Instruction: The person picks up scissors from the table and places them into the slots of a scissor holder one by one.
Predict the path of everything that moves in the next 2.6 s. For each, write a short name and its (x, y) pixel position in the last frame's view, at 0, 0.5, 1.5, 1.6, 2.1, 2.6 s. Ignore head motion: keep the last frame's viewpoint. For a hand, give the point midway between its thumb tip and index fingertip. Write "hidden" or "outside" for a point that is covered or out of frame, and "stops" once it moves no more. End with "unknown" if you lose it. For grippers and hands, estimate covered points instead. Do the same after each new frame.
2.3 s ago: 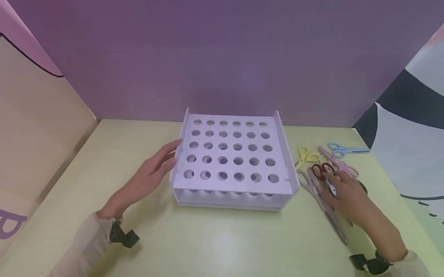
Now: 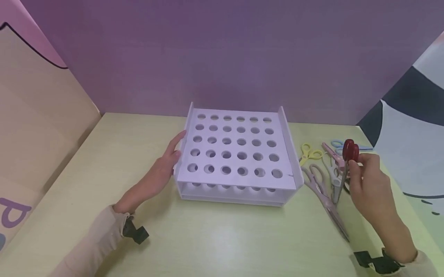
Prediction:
red-handled scissors: (348, 162) (344, 149) (346, 140) (349, 138) (361, 123) (359, 114)
right hand: (357, 160) (354, 148) (353, 130) (354, 128) (371, 115) (372, 109)

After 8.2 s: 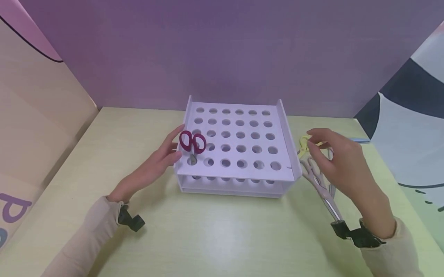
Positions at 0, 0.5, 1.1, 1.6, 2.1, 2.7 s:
large pale pink scissors: (325, 194) (325, 194) (325, 194) (325, 194) (327, 195) (327, 185)
right hand: (314, 141) (317, 145) (311, 158) (310, 164) (308, 170) (311, 157)

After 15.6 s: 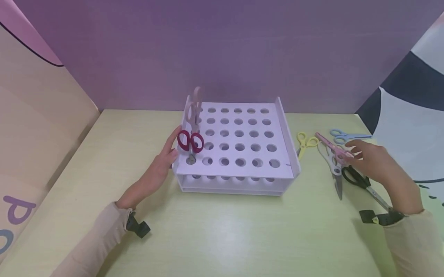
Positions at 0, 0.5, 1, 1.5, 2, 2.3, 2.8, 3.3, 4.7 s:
black-handled scissors: (368, 188) (368, 187) (367, 186) (366, 182) (364, 179) (364, 178) (359, 161) (353, 143) (336, 131)

